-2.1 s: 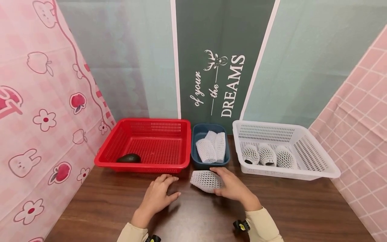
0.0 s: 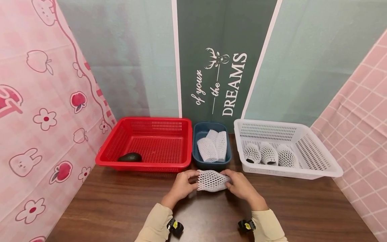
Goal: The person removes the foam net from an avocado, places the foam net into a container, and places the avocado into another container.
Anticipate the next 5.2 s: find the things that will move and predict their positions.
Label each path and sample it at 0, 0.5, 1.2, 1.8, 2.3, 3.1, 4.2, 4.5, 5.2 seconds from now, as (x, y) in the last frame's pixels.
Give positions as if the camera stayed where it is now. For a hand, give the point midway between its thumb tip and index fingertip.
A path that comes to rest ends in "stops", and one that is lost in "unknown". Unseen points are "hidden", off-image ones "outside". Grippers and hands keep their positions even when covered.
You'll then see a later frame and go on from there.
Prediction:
dark green avocado: (210, 181) (210, 181) (209, 181) (207, 180) (206, 180) (204, 182) (205, 184) (204, 183) (200, 184)

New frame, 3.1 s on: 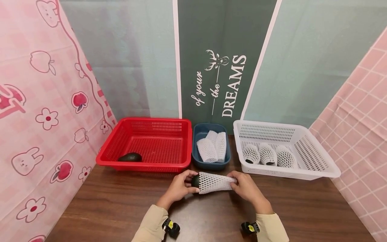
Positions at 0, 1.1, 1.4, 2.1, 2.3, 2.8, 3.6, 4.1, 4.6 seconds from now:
dark green avocado: (204, 182) (204, 184) (203, 183) (200, 183) (197, 183) (191, 184) (184, 184) (173, 182) (168, 183)
white foam net: (215, 182) (211, 184) (212, 184) (218, 183) (220, 181) (229, 179) (226, 163) (223, 148) (217, 139)
left hand: (202, 185) (206, 184) (205, 184) (201, 185) (197, 186) (190, 187) (183, 186) (172, 185) (166, 186)
right hand: (234, 183) (223, 185) (223, 185) (231, 183) (235, 182) (244, 181) (238, 165) (233, 148) (228, 139)

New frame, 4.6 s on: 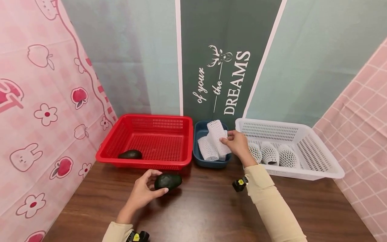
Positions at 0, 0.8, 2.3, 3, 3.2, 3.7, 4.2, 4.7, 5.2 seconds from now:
dark green avocado: (168, 182) (165, 181) (160, 164) (159, 151) (159, 151) (144, 135) stops
left hand: (167, 184) (163, 184) (156, 168) (155, 151) (154, 150) (161, 153) (182, 158) (193, 161) (202, 161)
right hand: (230, 137) (230, 144) (212, 155) (197, 161) (197, 161) (200, 163) (214, 162) (228, 159) (236, 156)

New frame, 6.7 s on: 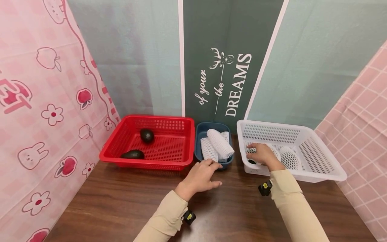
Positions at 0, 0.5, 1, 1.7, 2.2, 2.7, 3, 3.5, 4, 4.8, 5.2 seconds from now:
dark green avocado: (252, 155) (252, 155) (252, 155) (250, 152) (251, 150) (252, 150) (253, 146) (252, 145) (243, 150) (225, 159) (218, 168)
white foam net: (252, 153) (252, 153) (252, 153) (250, 151) (251, 150) (252, 148) (253, 145) (253, 144) (244, 149) (225, 159) (218, 168)
left hand: (226, 177) (226, 180) (222, 182) (220, 180) (221, 177) (221, 173) (221, 175) (211, 180) (203, 183) (192, 185) (188, 185)
right hand: (253, 152) (253, 154) (252, 155) (252, 157) (254, 153) (257, 151) (258, 150) (259, 150) (252, 155) (237, 167) (228, 176)

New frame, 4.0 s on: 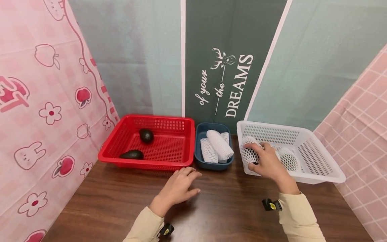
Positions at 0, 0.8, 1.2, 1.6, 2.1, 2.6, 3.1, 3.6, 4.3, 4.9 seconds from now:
dark green avocado: (251, 153) (233, 162) (224, 170) (215, 174) (209, 179) (209, 181) (211, 182) (208, 183) (210, 181) (211, 182)
white foam net: (251, 152) (233, 161) (224, 170) (215, 174) (209, 179) (209, 181) (211, 182) (208, 183) (210, 181) (211, 182)
left hand: (204, 184) (192, 186) (188, 186) (182, 185) (178, 185) (177, 187) (176, 187) (183, 187) (195, 182) (198, 181)
right hand: (253, 156) (238, 169) (228, 177) (221, 183) (215, 189) (215, 191) (221, 187) (223, 185) (222, 184) (224, 183)

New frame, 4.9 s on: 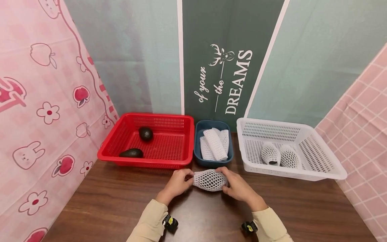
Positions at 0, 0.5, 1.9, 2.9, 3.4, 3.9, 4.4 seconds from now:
dark green avocado: (210, 180) (211, 181) (210, 180) (205, 180) (201, 181) stops
left hand: (197, 179) (202, 181) (203, 186) (201, 182) (197, 182) (197, 184) (202, 183)
right hand: (224, 180) (226, 180) (228, 181) (233, 182) (234, 183) (230, 183) (223, 186)

